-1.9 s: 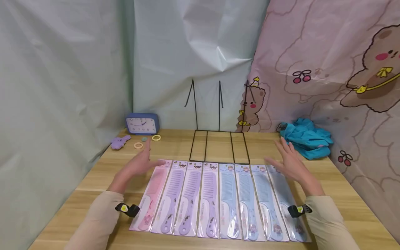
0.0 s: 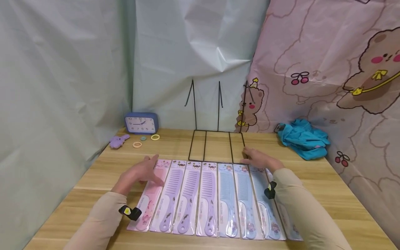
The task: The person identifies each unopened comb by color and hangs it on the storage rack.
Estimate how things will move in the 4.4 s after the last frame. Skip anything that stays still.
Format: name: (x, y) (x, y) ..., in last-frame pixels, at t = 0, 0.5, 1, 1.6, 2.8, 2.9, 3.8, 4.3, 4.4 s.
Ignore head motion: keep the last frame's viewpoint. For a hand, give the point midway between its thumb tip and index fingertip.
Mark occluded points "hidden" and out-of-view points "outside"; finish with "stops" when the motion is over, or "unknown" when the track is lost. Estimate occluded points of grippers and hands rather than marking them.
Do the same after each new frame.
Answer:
pink packaged comb: (151, 192) (151, 192) (150, 193) (150, 192) (169, 141) (172, 142) (184, 138) (191, 122) (189, 119)
left hand: (153, 169) (154, 170) (153, 170) (154, 170) (157, 130) (161, 129) (173, 124) (179, 111) (179, 108)

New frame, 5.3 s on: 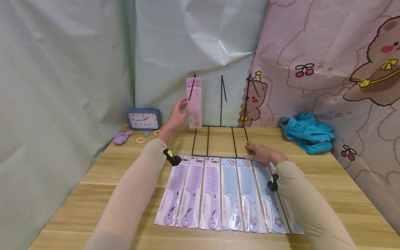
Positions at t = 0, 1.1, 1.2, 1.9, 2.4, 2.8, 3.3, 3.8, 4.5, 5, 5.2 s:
purple packaged comb: (173, 189) (173, 189) (173, 189) (172, 188) (169, 187) (166, 185) (167, 169) (195, 145) (216, 141) stops
left hand: (182, 105) (174, 157) (175, 160) (175, 167) (172, 170) (169, 176) (169, 157) (189, 136) (210, 132) (212, 131) (211, 128)

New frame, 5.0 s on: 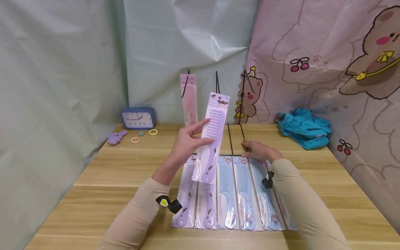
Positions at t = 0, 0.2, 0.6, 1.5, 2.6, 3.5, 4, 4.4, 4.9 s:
purple packaged comb: (211, 138) (212, 137) (215, 121) (214, 104) stops
purple packaged comb: (186, 190) (186, 190) (186, 190) (186, 190) (186, 190) (186, 190) (186, 189) (182, 192) (177, 196)
left hand: (205, 129) (205, 127) (206, 111) (207, 101) (202, 110) (192, 145) (185, 162) (184, 167) (182, 171)

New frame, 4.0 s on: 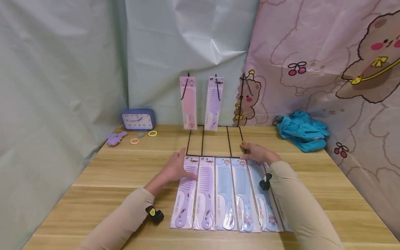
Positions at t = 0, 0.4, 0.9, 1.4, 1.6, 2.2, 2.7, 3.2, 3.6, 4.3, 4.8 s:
purple packaged comb: (185, 190) (181, 193) (176, 196) (170, 194) (170, 192) (184, 165) (201, 151) (215, 145) (218, 142) (218, 127) (218, 115)
left hand: (184, 163) (183, 168) (181, 172) (175, 174) (174, 172) (180, 147) (192, 132) (206, 124) (207, 122) (208, 110) (207, 101)

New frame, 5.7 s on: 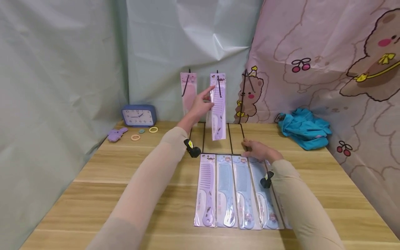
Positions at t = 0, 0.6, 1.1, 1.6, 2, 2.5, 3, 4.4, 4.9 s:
purple packaged comb: (206, 188) (206, 188) (206, 188) (206, 188) (206, 188) (206, 188) (206, 188) (200, 189) (195, 194)
left hand: (207, 95) (208, 94) (206, 96) (200, 106) (197, 123) (201, 146) (198, 155) (199, 165) (199, 175)

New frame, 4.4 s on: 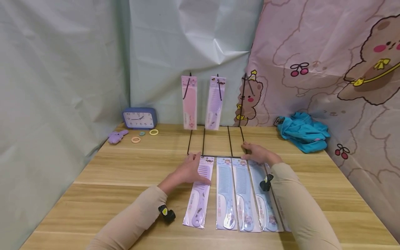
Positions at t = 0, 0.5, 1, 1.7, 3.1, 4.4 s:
purple packaged comb: (200, 190) (196, 196) (195, 191) (204, 167) (219, 140) (217, 117)
left hand: (199, 167) (199, 177) (198, 171) (197, 149) (209, 127) (207, 105)

